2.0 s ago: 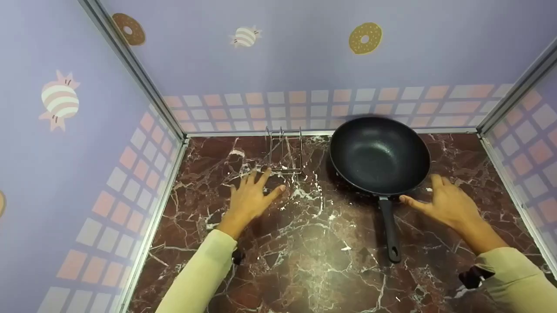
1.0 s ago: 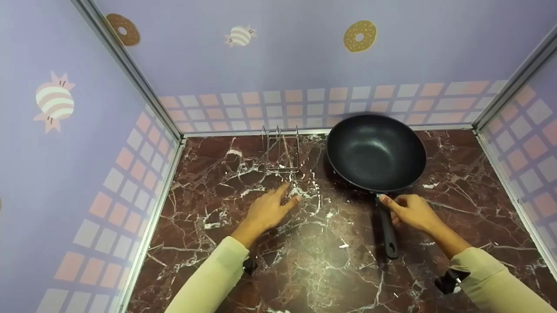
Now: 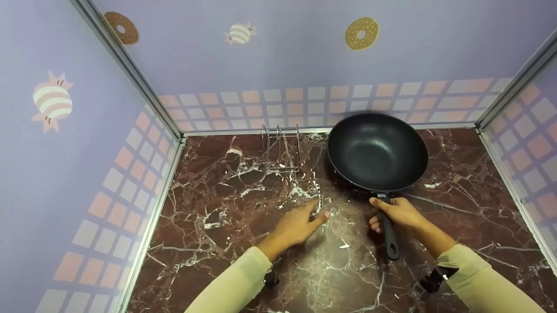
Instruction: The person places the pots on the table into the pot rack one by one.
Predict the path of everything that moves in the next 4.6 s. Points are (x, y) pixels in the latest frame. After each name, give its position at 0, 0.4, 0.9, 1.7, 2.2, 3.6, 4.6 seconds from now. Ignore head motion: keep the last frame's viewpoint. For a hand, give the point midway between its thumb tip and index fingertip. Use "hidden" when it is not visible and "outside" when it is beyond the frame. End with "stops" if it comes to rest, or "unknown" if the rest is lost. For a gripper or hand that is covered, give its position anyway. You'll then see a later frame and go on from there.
left hand: (321, 201) (338, 208) (360, 225) (382, 234) (388, 236) (399, 228) (399, 228)

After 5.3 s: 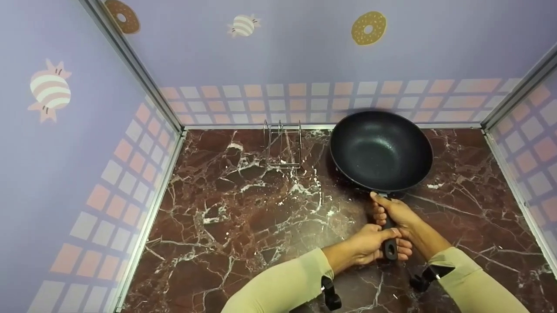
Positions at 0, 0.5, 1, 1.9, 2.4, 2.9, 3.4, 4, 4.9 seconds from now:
black frying pan: (381, 155) (381, 155) (378, 154) (389, 139) (383, 130) (380, 128) (376, 125) (369, 120) (362, 114)
left hand: (400, 230) (397, 232) (390, 231) (380, 230) (377, 229) (372, 226) (366, 225) (361, 221) (355, 216)
right hand: (372, 196) (368, 197) (364, 197) (363, 187) (363, 189) (358, 189) (354, 186) (348, 181) (341, 177)

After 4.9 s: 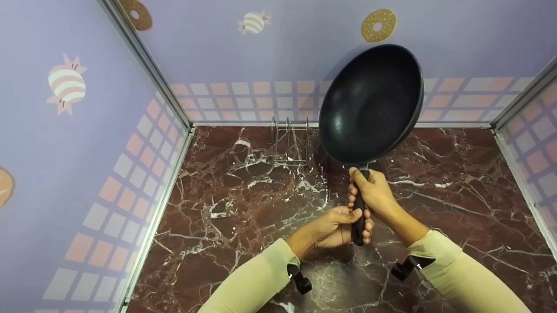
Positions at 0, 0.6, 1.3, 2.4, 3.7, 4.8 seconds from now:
black frying pan: (371, 111) (364, 106) (358, 101) (341, 87) (313, 89) (296, 92)
left hand: (361, 212) (356, 207) (345, 208) (333, 204) (306, 199) (289, 202)
right hand: (348, 174) (343, 170) (331, 171) (313, 163) (289, 163) (273, 164)

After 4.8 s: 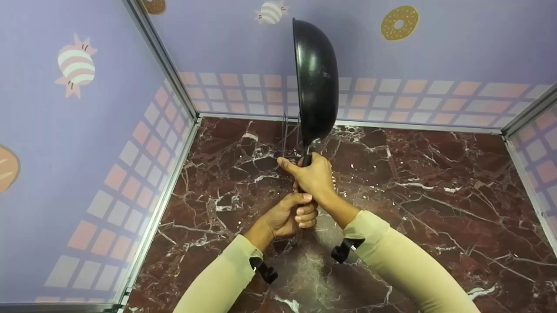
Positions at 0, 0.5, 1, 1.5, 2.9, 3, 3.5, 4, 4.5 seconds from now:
black frying pan: (315, 87) (307, 89) (301, 91) (295, 96) (290, 109) stops
left hand: (302, 199) (296, 198) (292, 198) (287, 202) (278, 203) (278, 203) (273, 202) (272, 201) (277, 200)
right hand: (285, 160) (278, 159) (274, 159) (271, 160) (269, 164) stops

